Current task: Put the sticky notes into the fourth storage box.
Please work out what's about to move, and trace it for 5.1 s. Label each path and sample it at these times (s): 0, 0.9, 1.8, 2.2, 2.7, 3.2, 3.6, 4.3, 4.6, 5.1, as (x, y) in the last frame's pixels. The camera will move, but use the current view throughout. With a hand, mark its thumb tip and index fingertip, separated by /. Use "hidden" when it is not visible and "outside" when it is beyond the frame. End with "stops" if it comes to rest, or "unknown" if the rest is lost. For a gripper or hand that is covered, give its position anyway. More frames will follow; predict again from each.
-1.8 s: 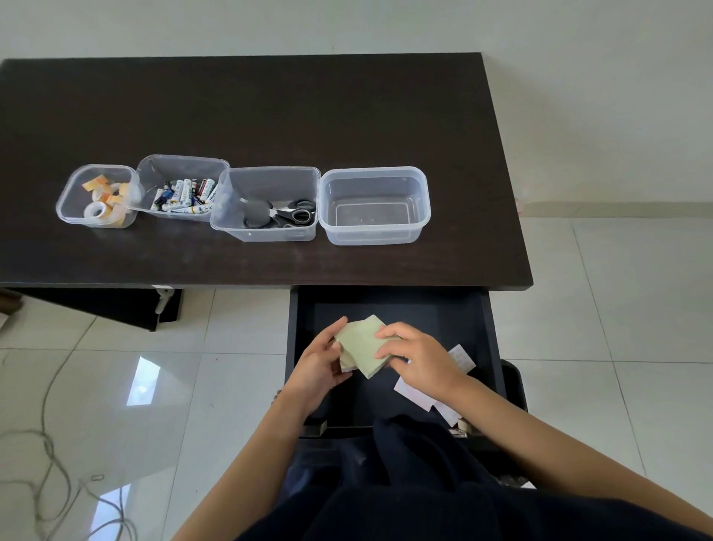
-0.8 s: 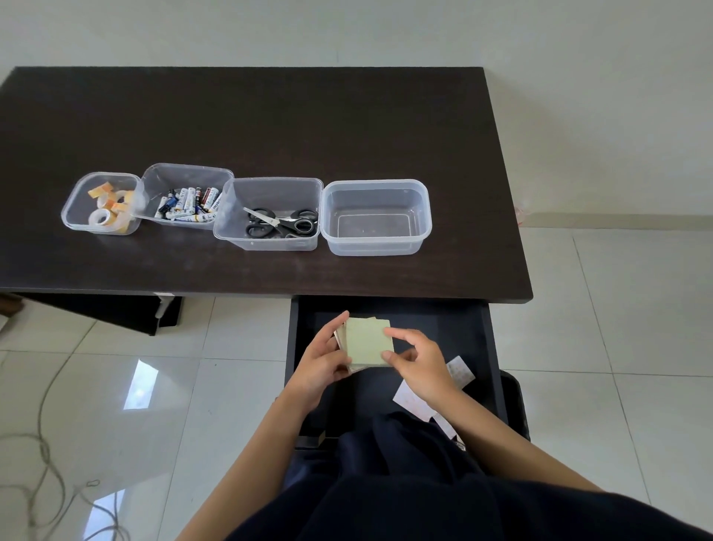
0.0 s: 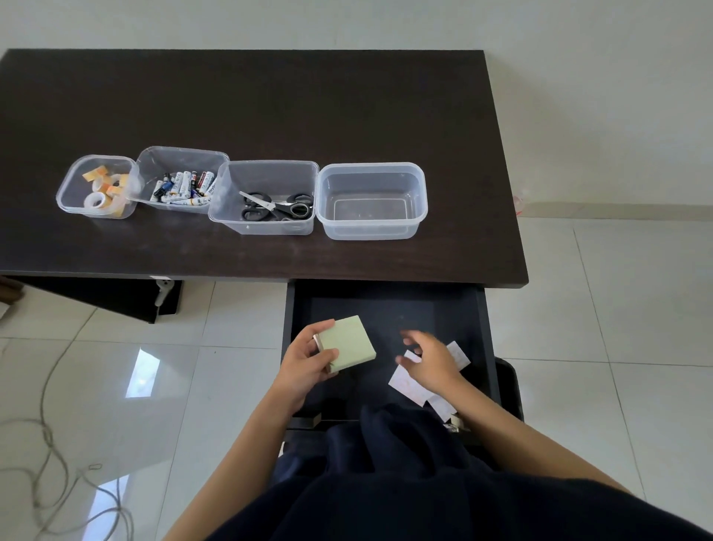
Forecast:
stack of green sticky notes: (345, 344) (341, 362) (344, 347) (345, 350) (357, 357) (340, 369) (340, 373) (367, 366) (362, 358) (375, 350)
green sticky note pad with white back: (410, 384) (403, 362) (365, 342) (365, 343) (360, 351) (339, 359) (340, 364) (364, 363) (360, 355) (381, 340)
pink sticky note pad: hidden (412, 401) (412, 401) (412, 401) (412, 401) (412, 401) (412, 398) (382, 348) (378, 342) (365, 341)
left hand: (337, 353)/(336, 326) (333, 370)/(332, 343) (348, 358)/(344, 323) (344, 345)/(343, 320) (348, 364)/(340, 324) (325, 369)/(329, 352) (325, 375)/(329, 357) (360, 366)/(359, 333) (358, 361)/(354, 319) (350, 336)/(343, 304)
right hand: (397, 356)/(400, 331) (395, 356)/(409, 355) (356, 357)/(355, 343) (357, 367)/(360, 342) (352, 384)/(356, 349) (413, 400)/(414, 369) (419, 401)/(418, 397) (408, 343)/(383, 330) (387, 345)/(384, 318) (367, 353)/(377, 321)

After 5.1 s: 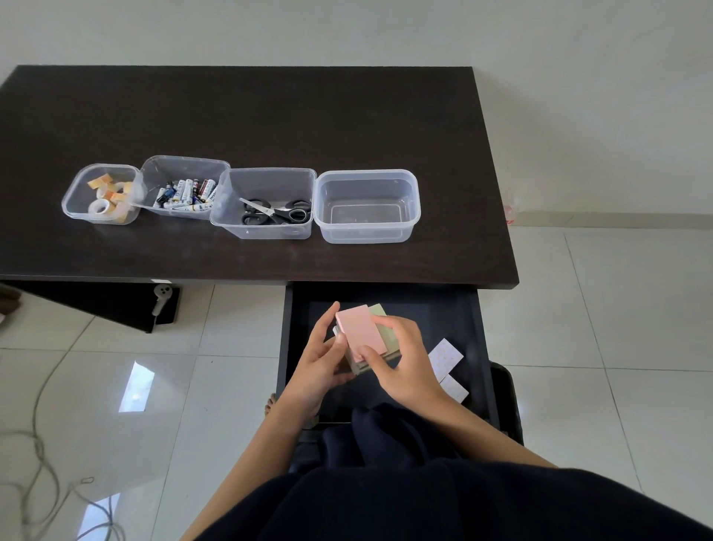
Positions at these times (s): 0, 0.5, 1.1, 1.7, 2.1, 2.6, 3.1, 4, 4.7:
stack of green sticky notes: (371, 347) (364, 355) (357, 362) (357, 354) (368, 348) (369, 336) (375, 338) (355, 343) (366, 353)
green sticky note pad with white back: (377, 334) (368, 344) (361, 350) (363, 344) hidden hidden hidden hidden hidden
pink sticky note pad: (361, 332) (351, 344) (344, 348) (345, 337) (353, 326) (347, 316) hidden hidden hidden
purple sticky note pad: (443, 358) (443, 358) (437, 352) (404, 315) (376, 312) (371, 298) (364, 316) (350, 332) (362, 334)
left hand: (347, 333)/(340, 303) (344, 346)/(325, 314) (334, 351)/(332, 337) (336, 343)/(336, 330) (357, 331)/(357, 318) (354, 321)/(354, 301) (351, 319)/(347, 285) (351, 335)/(342, 307) (354, 341)/(345, 321)
right hand: (363, 350)/(372, 319) (401, 340)/(402, 328) (415, 361)/(434, 348) (420, 322)/(416, 288) (387, 322)/(378, 285) (380, 311)/(394, 275) (370, 335)/(381, 294) (362, 344)/(371, 304) (450, 389)/(431, 379)

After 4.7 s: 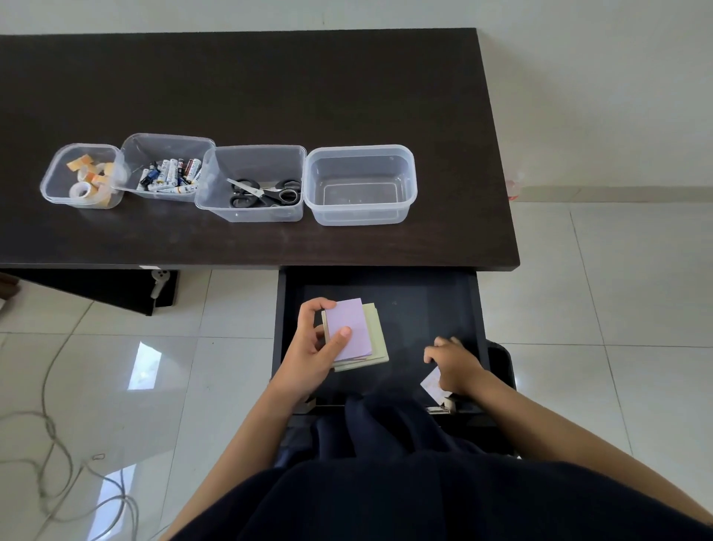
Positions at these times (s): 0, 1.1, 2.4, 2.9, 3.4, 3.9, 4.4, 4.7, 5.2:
stack of green sticky notes: (359, 341) (358, 334) (368, 277) (352, 164) (338, 189) (348, 201) (342, 200) stops
purple sticky note pad: (439, 383) (394, 300) (361, 260) (335, 133) (317, 166) (326, 182) stops
left hand: (347, 329)/(337, 308) (347, 318)/(337, 300) (356, 263)/(326, 223) (320, 206)/(304, 179) (319, 209)/(311, 193) stops
right hand: (447, 372)/(428, 362) (418, 302)/(405, 279) (362, 260)/(389, 214) (340, 144)/(379, 121) (321, 175)/(363, 169) (341, 177)/(363, 186) (341, 179)/(357, 187) (352, 176)/(357, 187) (351, 161)/(355, 178)

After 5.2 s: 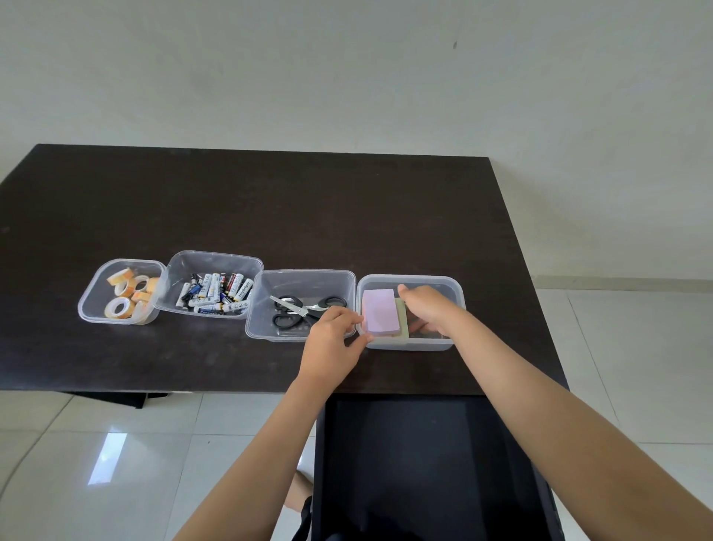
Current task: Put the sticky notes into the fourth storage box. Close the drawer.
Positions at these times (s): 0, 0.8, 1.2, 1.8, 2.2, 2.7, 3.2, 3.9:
black desk drawer: (431, 479) (431, 479) (431, 479) (431, 479) (430, 473) (427, 467) (427, 455) (419, 405)
left hand: (371, 335)/(363, 317) (370, 335)/(362, 318) (369, 334)/(360, 315) (364, 483)/(343, 444) outside/(320, 524) outside/(319, 531) outside/(317, 498) (346, 414)/(310, 371)
right hand: (399, 287)/(400, 298) (396, 298)/(392, 309) (391, 299)/(396, 292) (417, 480)/(410, 459) outside outside outside (404, 417)/(464, 417)

